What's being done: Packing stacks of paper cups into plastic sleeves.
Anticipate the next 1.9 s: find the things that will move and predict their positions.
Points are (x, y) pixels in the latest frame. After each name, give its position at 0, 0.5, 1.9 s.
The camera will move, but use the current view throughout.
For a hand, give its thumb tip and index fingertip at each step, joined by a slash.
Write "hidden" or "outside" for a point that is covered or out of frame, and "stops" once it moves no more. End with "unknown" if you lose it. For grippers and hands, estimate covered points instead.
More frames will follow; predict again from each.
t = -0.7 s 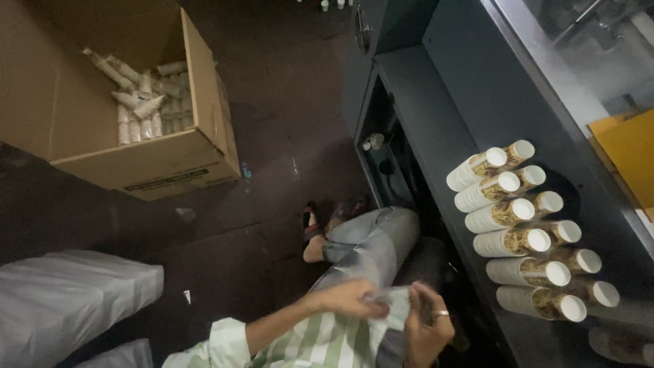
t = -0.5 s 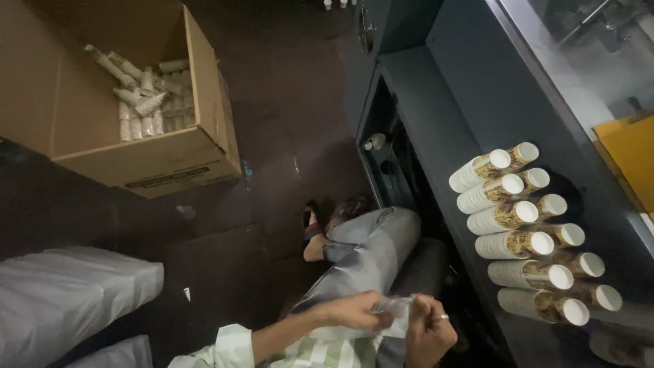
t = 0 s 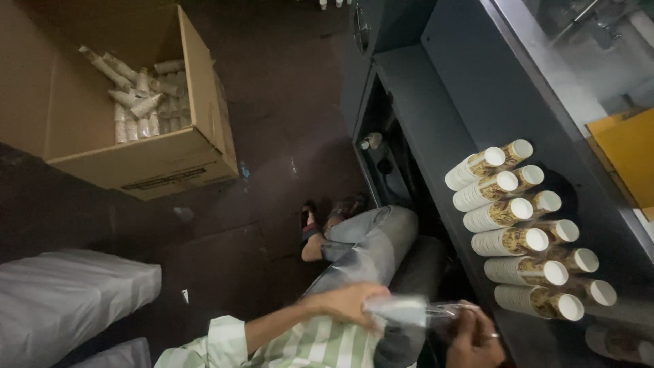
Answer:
stack of printed paper cups: (540, 302) (540, 302) (445, 316)
single clear plastic sleeve: (437, 312) (368, 288) (446, 316)
bundle of flat plastic sleeves: (388, 310) (389, 268) (417, 289)
left hand: (379, 326)/(385, 307) (397, 290)/(404, 286) (443, 288)/(443, 296)
right hand: (470, 311)/(463, 308) (421, 294)/(421, 283) (485, 306)/(489, 304)

